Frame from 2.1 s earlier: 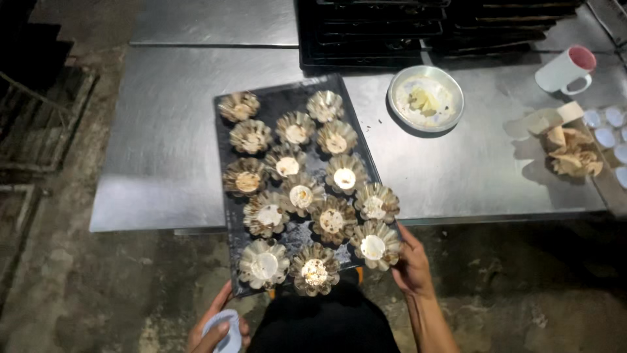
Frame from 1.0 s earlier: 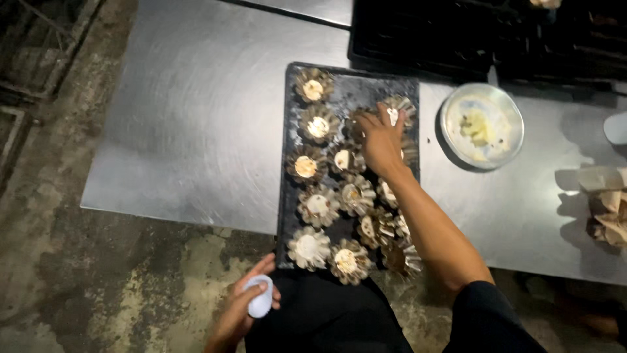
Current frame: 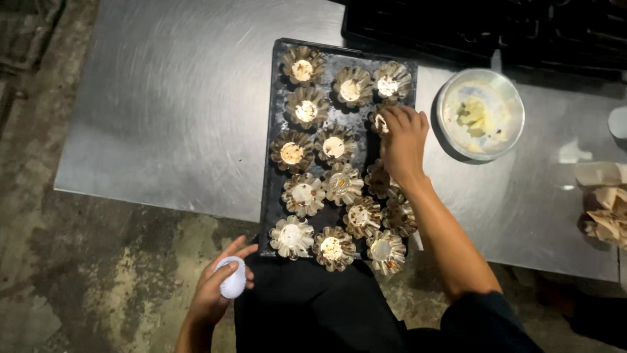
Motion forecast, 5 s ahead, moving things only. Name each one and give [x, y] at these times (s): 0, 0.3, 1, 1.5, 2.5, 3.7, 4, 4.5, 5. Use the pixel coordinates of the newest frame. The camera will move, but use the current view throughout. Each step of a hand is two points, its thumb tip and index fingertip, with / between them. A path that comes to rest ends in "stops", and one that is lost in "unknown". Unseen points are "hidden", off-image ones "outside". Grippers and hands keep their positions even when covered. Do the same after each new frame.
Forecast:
stack of white paper liners: [231, 277] [236, 279] [231, 271] [233, 265] [227, 265] [377, 220] [464, 255] [444, 235] hidden
fluted metal tart mold: [335, 145] [344, 132] stops
fluted metal tart mold: [362, 217] [362, 217] [362, 217] [355, 208] [345, 203] stops
left hand: [235, 263]/[241, 240] [237, 266]/[244, 244] [234, 258]/[239, 235] [239, 253]/[241, 229] [237, 250]/[239, 231] [394, 226]/[392, 202] [484, 254]/[476, 238] [463, 228]/[456, 214] unknown
right hand: [390, 136]/[381, 112] [366, 155]/[343, 137] [390, 193]/[381, 171] [363, 228]/[349, 216] [399, 264]/[392, 250] [434, 277]/[432, 272] [464, 328]/[436, 311] [591, 262]/[575, 254] outside

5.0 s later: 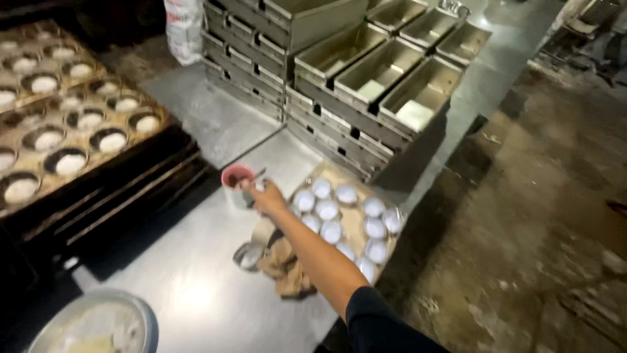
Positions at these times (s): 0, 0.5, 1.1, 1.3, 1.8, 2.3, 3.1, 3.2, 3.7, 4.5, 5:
white mug with pink inside: [239, 186] [241, 187] [251, 182] [252, 181] [234, 186] [243, 185] stops
white paper liner: hidden hidden hidden hidden hidden hidden [129, 329] [112, 314] outside outside outside
right hand: [245, 184]/[256, 186] [252, 173]/[263, 198] [263, 169]/[265, 182] [261, 169]/[270, 183] [247, 173]/[251, 186] outside [132, 329]/[134, 324] [112, 324]/[108, 317] outside outside outside

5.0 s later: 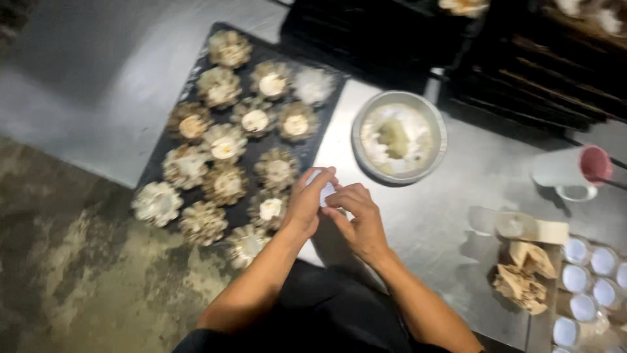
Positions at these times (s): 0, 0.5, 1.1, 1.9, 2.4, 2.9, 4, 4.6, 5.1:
stack of white paper liners: [322, 188] [362, 192] [363, 190] [203, 285] [227, 281] [232, 275] [179, 264] [179, 266] [182, 270]
fluted metal tart mold: [253, 117] [253, 117] [253, 117] [253, 117] [253, 117] [253, 117] [252, 113] [255, 104] [255, 104]
fluted metal tart mold: [276, 168] [276, 168] [276, 168] [276, 168] [276, 168] [275, 152] hidden [278, 151] [278, 151]
white paper liner: hidden hidden [408, 135] [267, 78] [268, 77] [268, 77] [268, 77] [268, 77] [268, 65]
left hand: [329, 169]/[331, 172] [368, 167]/[370, 177] [377, 172]/[368, 160] [221, 270]/[226, 272] [239, 265]/[243, 262] [237, 259]/[241, 251] [192, 250]/[200, 245] [192, 253]/[201, 245] [194, 255]/[202, 248]
right hand: [325, 209]/[326, 203] [369, 211]/[368, 206] [405, 140]/[402, 132] [279, 90]/[268, 82] [298, 190]/[280, 176] [289, 172]/[280, 155] [258, 144]/[244, 123] [278, 101]/[269, 82] [290, 90]/[269, 74]

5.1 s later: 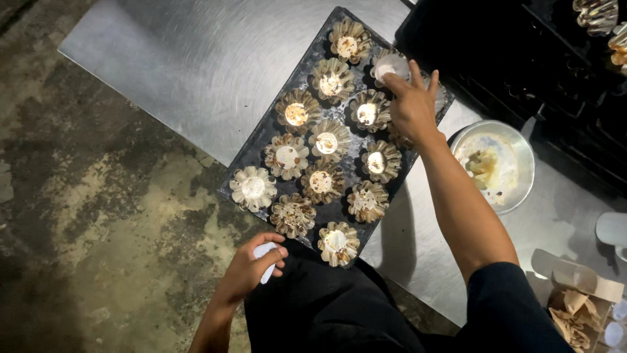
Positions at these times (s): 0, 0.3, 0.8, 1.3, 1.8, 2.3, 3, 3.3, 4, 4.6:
stack of white paper liners: [265, 261] [268, 261] [268, 262] [267, 265] [320, 263] [448, 232] [338, 249] [331, 240] [333, 237] [256, 262]
white paper liner: [390, 71] [390, 70] [390, 68] [391, 70] [559, 152] [507, 170] [388, 70] [391, 69] [392, 75] [395, 75]
left hand: [283, 250]/[283, 241] [285, 252]/[285, 241] [285, 252]/[284, 240] [284, 255]/[281, 243] [344, 270]/[333, 257] [476, 223]/[460, 197] [361, 256]/[358, 219] [351, 249]/[349, 212] [355, 243]/[352, 210] [276, 255]/[277, 238]
right hand: [403, 100]/[384, 78] [394, 115]/[377, 102] [398, 90]/[393, 79] [401, 80]/[403, 74] [554, 156]/[556, 157] [505, 177]/[506, 171] [389, 85]/[381, 82] [391, 85]/[383, 80] [401, 102]/[390, 86] [388, 126]/[371, 114]

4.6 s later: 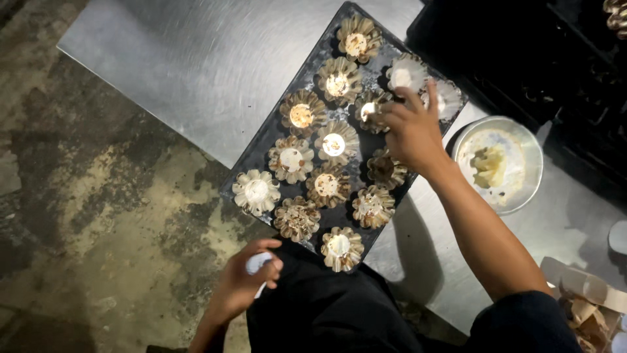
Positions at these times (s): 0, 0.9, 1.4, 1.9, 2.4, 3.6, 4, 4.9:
stack of white paper liners: [259, 269] [352, 214] [432, 216] [435, 218] [429, 227] [295, 216] [331, 203] [433, 207]
white paper liner: hidden hidden hidden [530, 181] [481, 115] [358, 39] stops
left hand: [280, 263]/[281, 244] [356, 193]/[369, 190] [454, 220]/[448, 205] [454, 204]/[440, 189] [456, 230]/[443, 215] [315, 224]/[317, 196] [348, 193]/[350, 177] [454, 194]/[440, 189]
right hand: [397, 131]/[380, 117] [390, 242]/[402, 223] [434, 246]/[433, 239] [537, 186]/[538, 180] [478, 132]/[483, 123] [370, 58]/[357, 59] [395, 146]/[399, 147] [498, 219]/[491, 211]

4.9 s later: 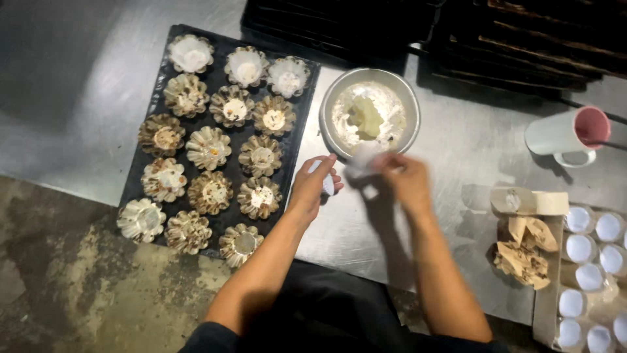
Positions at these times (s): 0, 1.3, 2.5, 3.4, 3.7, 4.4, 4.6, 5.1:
stack of white paper liners: [324, 178] [256, 216] [343, 183] [230, 243] [238, 214] [319, 185] [319, 186] [341, 180]
white paper liner: [364, 161] [272, 118] stops
white paper liner: hidden hidden [371, 115] [233, 109] stops
white paper liner: hidden hidden hidden hidden hidden hidden [339, 184] [373, 129]
left hand: [333, 159]/[330, 159] [267, 206]/[269, 187] [352, 164]/[352, 156] [240, 234]/[247, 209] [233, 193]/[245, 183] [332, 178]/[329, 166] [328, 164]/[329, 163] [350, 163]/[343, 153]
right hand: [382, 167]/[375, 162] [278, 138]/[270, 125] [374, 128]/[371, 121] [251, 121]/[238, 118] [252, 171]/[262, 169] [323, 208]/[327, 203] [351, 190]/[350, 186] [378, 124]/[379, 115]

